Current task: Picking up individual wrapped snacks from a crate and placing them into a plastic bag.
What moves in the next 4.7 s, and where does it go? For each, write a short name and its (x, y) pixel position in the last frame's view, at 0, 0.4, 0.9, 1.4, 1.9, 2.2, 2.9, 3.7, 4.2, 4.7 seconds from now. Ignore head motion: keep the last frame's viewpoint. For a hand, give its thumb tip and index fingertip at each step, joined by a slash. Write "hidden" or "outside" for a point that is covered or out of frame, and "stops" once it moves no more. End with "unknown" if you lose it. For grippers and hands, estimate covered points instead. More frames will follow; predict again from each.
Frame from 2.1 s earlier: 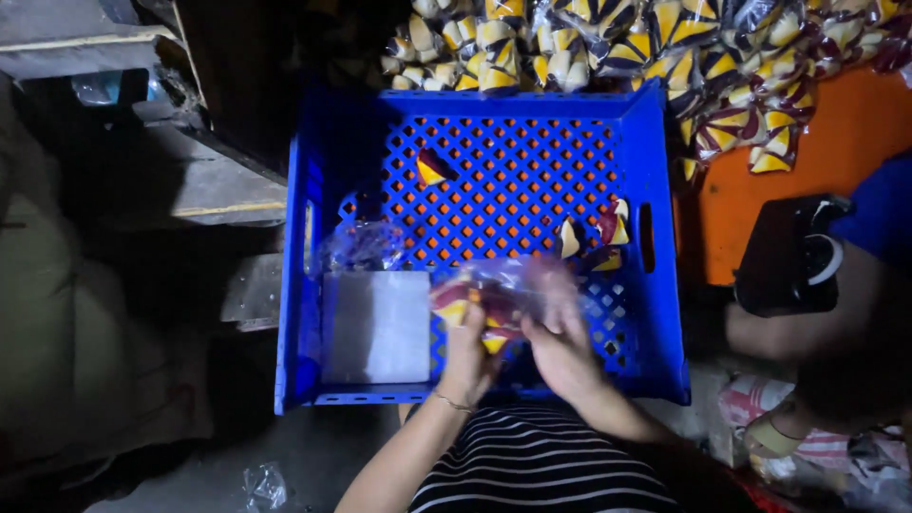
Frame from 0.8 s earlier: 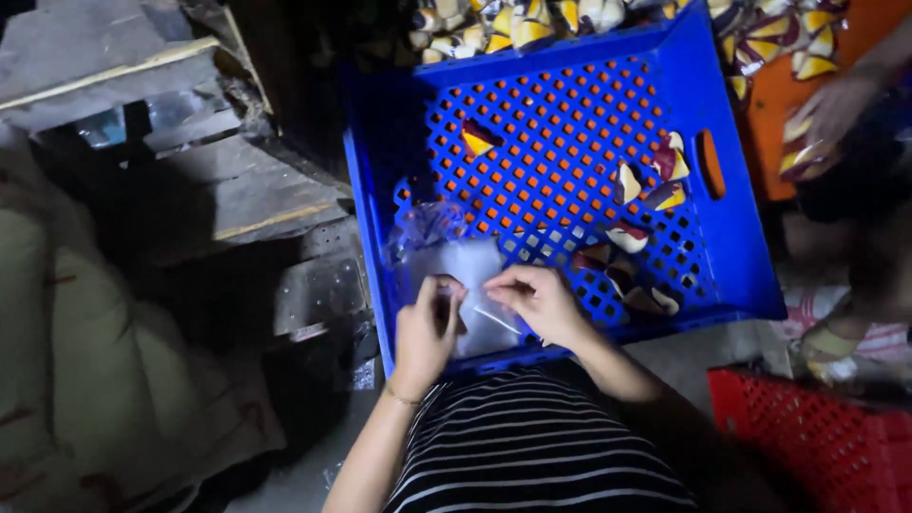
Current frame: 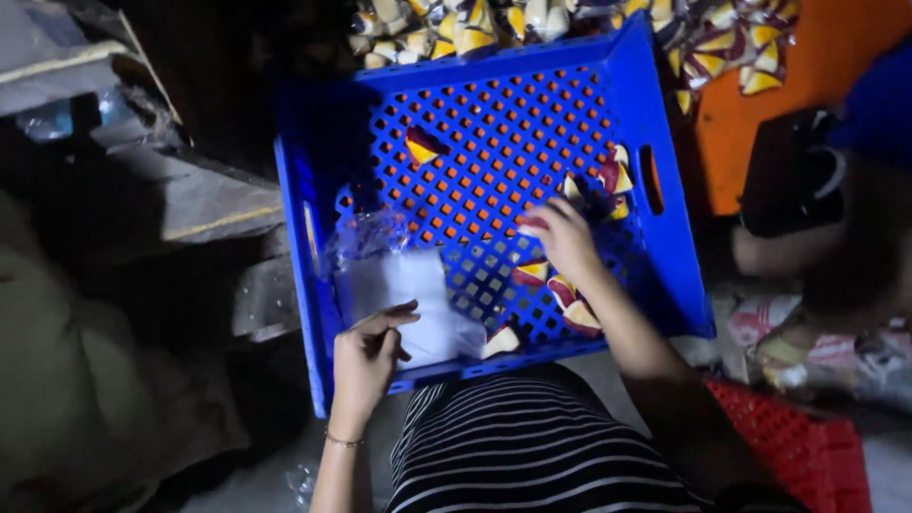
single clear plastic bag: (432, 333) (407, 337) (431, 326) (410, 327) (404, 281) (456, 267) (416, 332) (332, 368) (323, 306) (471, 335)
yellow and maroon wedge snack: (423, 145) (423, 145) (423, 145) (423, 145) (423, 145) (423, 145) (423, 145) (434, 155) (458, 244) (441, 310)
cream, maroon and yellow wedge snack: (533, 225) (493, 221) (493, 221) (489, 219) (445, 240) (448, 282) (438, 362) (360, 410) (330, 361) (463, 365)
cream and maroon wedge snack: (500, 342) (500, 342) (490, 281) (500, 222) hidden hidden hidden hidden hidden hidden
yellow and maroon wedge snack: (561, 291) (561, 291) (561, 291) (561, 291) (561, 291) (561, 290) (561, 287) (446, 215) hidden hidden
left hand: (394, 332)/(419, 322) (372, 370)/(382, 349) (393, 340)/(409, 321) (376, 322)/(396, 314) (404, 288)/(418, 271) (505, 311)/(510, 287) (420, 338)/(418, 338) (334, 377)/(329, 374) (309, 318)/(315, 305) (467, 324)/(458, 304)
right hand: (525, 232)/(522, 225) (494, 319)/(486, 313) (494, 303)/(489, 288) (482, 242)/(498, 207) (455, 253)/(455, 233) (463, 319)/(466, 301) (550, 299)/(567, 274) (435, 166)/(413, 158) (465, 255)/(447, 236) (460, 313)/(454, 289)

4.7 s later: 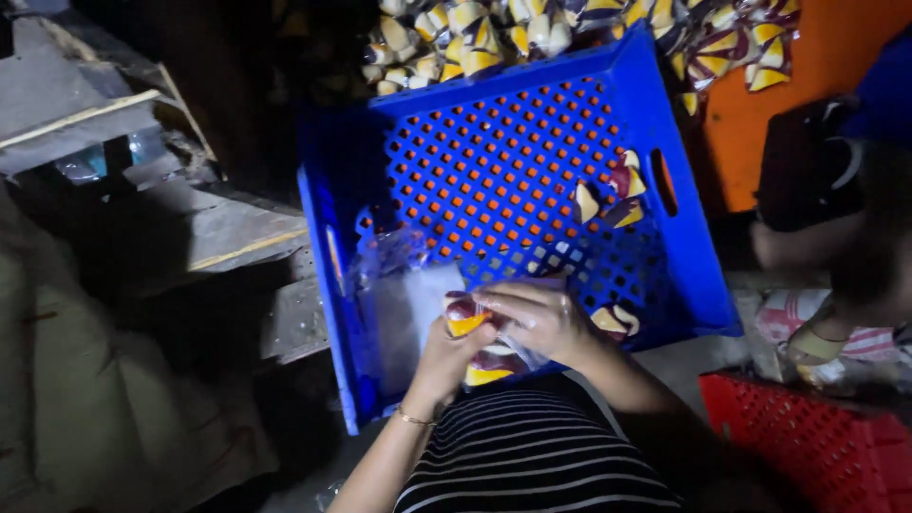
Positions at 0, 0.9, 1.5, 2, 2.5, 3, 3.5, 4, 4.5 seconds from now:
single clear plastic bag: (496, 339) (439, 347) (397, 339) (426, 323) (490, 295) (711, 148) (710, 133) (710, 133) hidden
yellow and maroon wedge snack: (465, 316) (407, 363) (351, 349) (411, 323) (452, 305) hidden hidden hidden hidden
cream, maroon and yellow wedge snack: (489, 370) (457, 392) (396, 392) (444, 367) (504, 336) hidden hidden hidden hidden
yellow and maroon wedge snack: (626, 181) (626, 181) (505, 234) (406, 309) hidden hidden hidden hidden hidden
cream and maroon wedge snack: (608, 322) (608, 322) (608, 322) (608, 322) (608, 322) (608, 322) (600, 274) (573, 195) hidden
cream and dark purple wedge snack: (584, 202) (584, 202) (584, 202) (584, 202) (584, 202) (584, 202) (584, 202) (569, 218) (572, 232)
yellow and dark purple wedge snack: (624, 212) (624, 212) (624, 212) (624, 212) (624, 212) (624, 212) (624, 212) (631, 222) (638, 233)
cream and maroon wedge snack: (630, 160) (630, 160) (630, 160) (630, 160) (630, 160) (630, 160) (630, 160) (606, 173) hidden
left hand: (491, 329)/(480, 310) (430, 350)/(424, 335) (381, 344)/(383, 328) (441, 329)/(423, 303) (480, 288)/(470, 269) (432, 328)/(408, 308) (463, 348)/(450, 338) (402, 360)/(409, 356) (290, 379)/(303, 376)
right hand: (484, 318)/(478, 294) (529, 310)/(538, 287) (492, 250)/(504, 227) (445, 334)/(447, 294) (519, 303)/(534, 293) (748, 127)/(735, 120) (592, 283)/(601, 272) (556, 211)/(570, 184) (548, 241)/(566, 209)

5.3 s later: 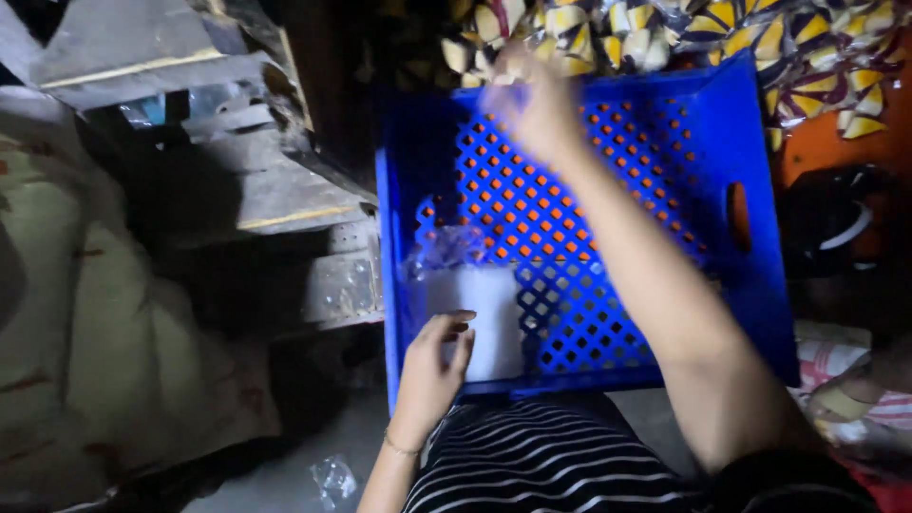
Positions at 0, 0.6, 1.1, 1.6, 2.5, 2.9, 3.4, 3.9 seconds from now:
stack of flat plastic bags: (470, 321) (470, 321) (477, 331) (488, 361) (569, 375) (625, 312) (665, 298) (604, 296)
crumpled clear plastic wrapper: (447, 249) (447, 249) (447, 249) (447, 249) (447, 249) (447, 249) (545, 265) (511, 198)
left hand: (470, 333)/(475, 321) (473, 315)/(462, 284) (463, 297)/(452, 268) (462, 352)/(475, 341) (537, 361)/(540, 358) (438, 348)/(448, 345) (559, 307)/(577, 272) (552, 275)/(553, 244)
right hand: (509, 87)/(521, 64) (691, 318)/(675, 291) (487, 281)/(462, 263) (496, 337)/(476, 315) (603, 364)/(590, 342) (659, 312)/(653, 289) (735, 309)/(742, 298) (642, 319)/(629, 284)

